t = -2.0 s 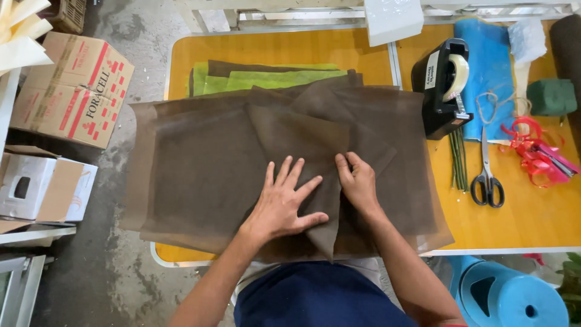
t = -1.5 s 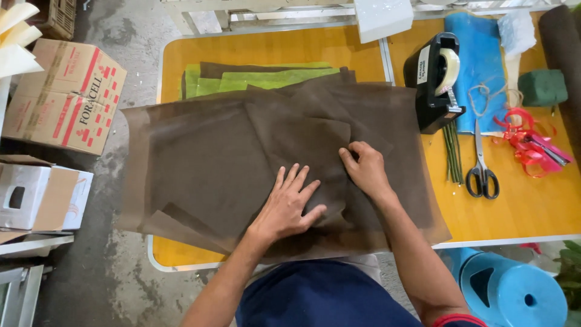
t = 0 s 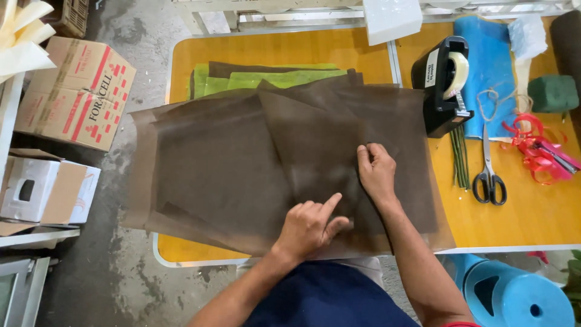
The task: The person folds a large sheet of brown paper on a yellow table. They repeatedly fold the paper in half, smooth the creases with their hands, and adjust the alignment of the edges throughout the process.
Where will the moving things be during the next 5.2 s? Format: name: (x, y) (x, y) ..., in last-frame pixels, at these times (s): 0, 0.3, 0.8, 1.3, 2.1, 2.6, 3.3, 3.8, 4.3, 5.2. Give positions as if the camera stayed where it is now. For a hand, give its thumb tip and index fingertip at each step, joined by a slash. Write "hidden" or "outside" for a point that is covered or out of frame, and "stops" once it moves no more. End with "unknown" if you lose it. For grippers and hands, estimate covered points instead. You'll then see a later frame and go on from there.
folded brown paper sheet: (322, 159) (326, 157) (325, 160) (327, 158) (335, 157) (339, 154) (336, 154) (333, 155) stops
left hand: (346, 225)/(339, 195) (350, 178)/(338, 139) (334, 190)/(317, 154) (333, 187)/(318, 154) (322, 155)/(303, 127) (334, 164)/(319, 128) (312, 143)/(288, 116) (277, 134)/(266, 117) (272, 135)/(259, 118) (271, 143)/(257, 122)
right hand: (363, 148)/(362, 153) (362, 147)/(361, 151) (345, 131)/(349, 136) (354, 121)/(356, 125) (360, 122)/(364, 127) (371, 115)/(372, 121) (370, 119)/(372, 122) stops

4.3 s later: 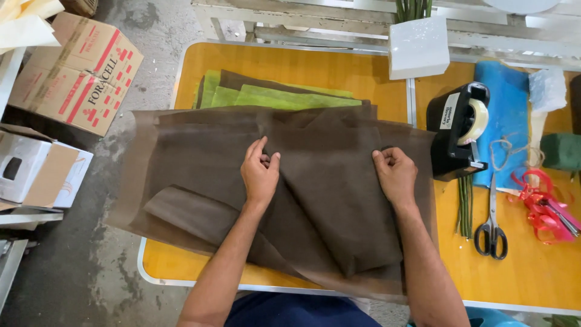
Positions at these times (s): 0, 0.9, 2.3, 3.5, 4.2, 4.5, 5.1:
left hand: (276, 158)/(265, 139) (274, 166)/(262, 144) (344, 189)/(331, 153) (344, 198)/(334, 161) (335, 197)/(335, 161) (341, 192)/(337, 162) (289, 159)/(258, 156)
right hand: (377, 153)/(380, 157) (375, 153)/(378, 157) (374, 162)/(384, 148) (384, 165)/(386, 161) (325, 222)/(327, 194) (373, 239)/(383, 216) (373, 241)/(385, 219)

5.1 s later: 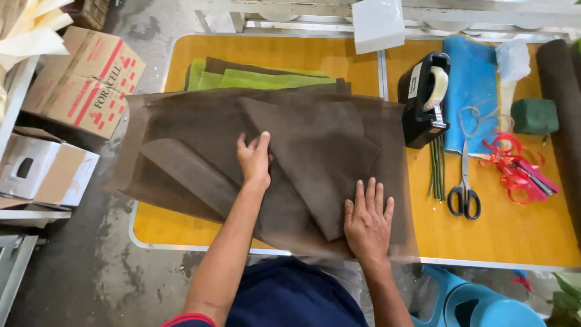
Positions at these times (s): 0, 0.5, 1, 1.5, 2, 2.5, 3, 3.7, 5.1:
folded brown paper sheet: (316, 162) (324, 152) (319, 143) (305, 156) (308, 162) (306, 153) (301, 150) (305, 153) (295, 149)
left hand: (269, 133)/(243, 134) (296, 144)/(295, 138) (276, 136)/(283, 121) (252, 109)/(249, 96) (259, 160)/(250, 135) (274, 137)/(262, 105) (304, 157)/(299, 127) (281, 133)/(260, 106) (292, 187)/(273, 154)
right hand: (347, 202)/(360, 182) (349, 206)/(370, 182) (346, 184)/(348, 173) (326, 184)/(336, 173) (330, 181)/(335, 173) (334, 168)/(344, 152) (310, 186)/(317, 162) (322, 186)/(337, 167) (312, 188)/(319, 169)

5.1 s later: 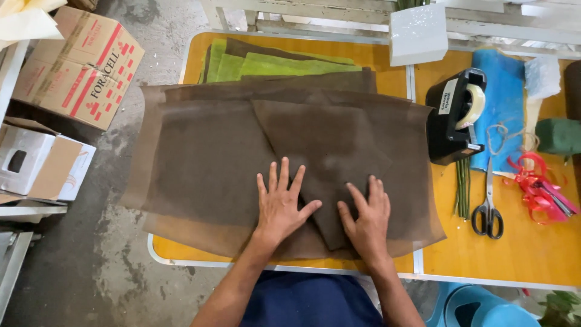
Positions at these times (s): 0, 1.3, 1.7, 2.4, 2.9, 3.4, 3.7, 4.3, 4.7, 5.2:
folded brown paper sheet: (325, 163) (334, 166) (315, 170) (282, 176) (296, 179) (294, 180) (292, 183) (300, 192) (289, 191) (288, 181)
left hand: (322, 204)/(302, 168) (322, 203)/(303, 165) (278, 202)/(285, 177) (216, 200)/(169, 177) (254, 183)/(225, 176) (233, 182)/(219, 172) (222, 177)/(222, 185) (232, 178)/(226, 187) (223, 182)/(215, 183) (218, 170)/(217, 169)
right hand: (340, 204)/(350, 185) (370, 207)/(388, 191) (285, 236)/(283, 199) (355, 174)/(367, 156) (373, 188)/(378, 187) (371, 194)/(368, 200) (368, 199)/(366, 201) (385, 202)/(379, 200) (361, 195)/(364, 190) (354, 174)/(360, 184)

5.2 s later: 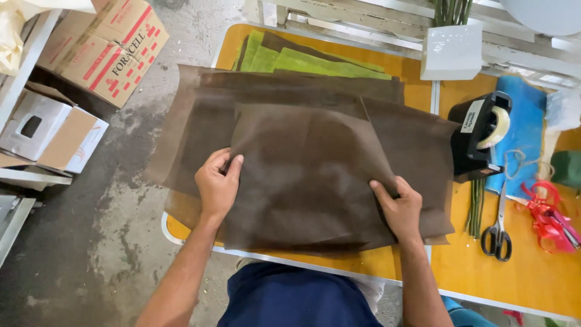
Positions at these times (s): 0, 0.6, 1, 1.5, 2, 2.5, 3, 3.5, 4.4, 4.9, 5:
folded brown paper sheet: (307, 177) (330, 169) (332, 165) (332, 164) (341, 166) (335, 169) (330, 170) (330, 171) (315, 166) (316, 160) (316, 160)
left hand: (240, 157)/(239, 157) (270, 136)/(268, 128) (270, 136)/(268, 125) (272, 134)/(263, 112) (342, 172)/(335, 139) (341, 174)/(336, 140) (362, 210)/(354, 174) (348, 213)/(351, 186) (303, 200)/(287, 162) (297, 191)/(296, 163) (296, 186)/(292, 160)
right hand: (372, 179)/(377, 190) (391, 179)/(405, 174) (385, 163)/(385, 156) (401, 152)/(427, 127) (405, 167)/(430, 143) (386, 258)/(394, 231) (388, 256)/(386, 249) (395, 252)/(392, 246) (290, 127)/(295, 124) (315, 163)/(319, 142) (322, 164)/(328, 143)

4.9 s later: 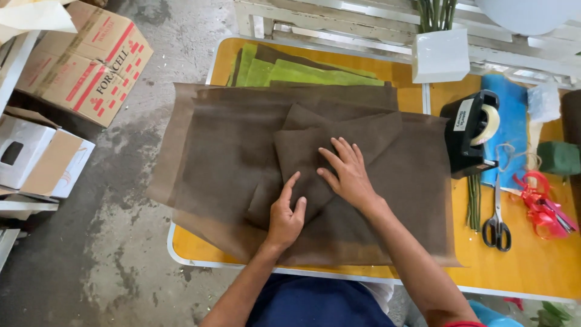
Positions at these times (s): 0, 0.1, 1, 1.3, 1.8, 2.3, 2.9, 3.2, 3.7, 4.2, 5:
folded brown paper sheet: (318, 168) (318, 168) (339, 177) (332, 180) (332, 182) (324, 187) (318, 185) (321, 181) (314, 165) (307, 161) (302, 159)
left hand: (302, 201)/(299, 174) (302, 196)/(296, 171) (336, 231)/(344, 216) (325, 244)/(331, 223) (275, 218)/(276, 213) (331, 211)/(337, 214) (294, 205)/(287, 209) (284, 208)/(275, 210) (259, 191)/(253, 187) (244, 195)/(228, 192) (337, 167)/(316, 135)
right hand: (317, 171)/(319, 150) (323, 171)/(328, 151) (388, 227)/(379, 202) (394, 227)/(383, 218) (393, 194)/(388, 196) (380, 227)/(380, 202) (379, 183)/(379, 183) (380, 172)/(381, 177) (371, 152)/(374, 159) (369, 152)/(373, 157) (359, 162)/(358, 145)

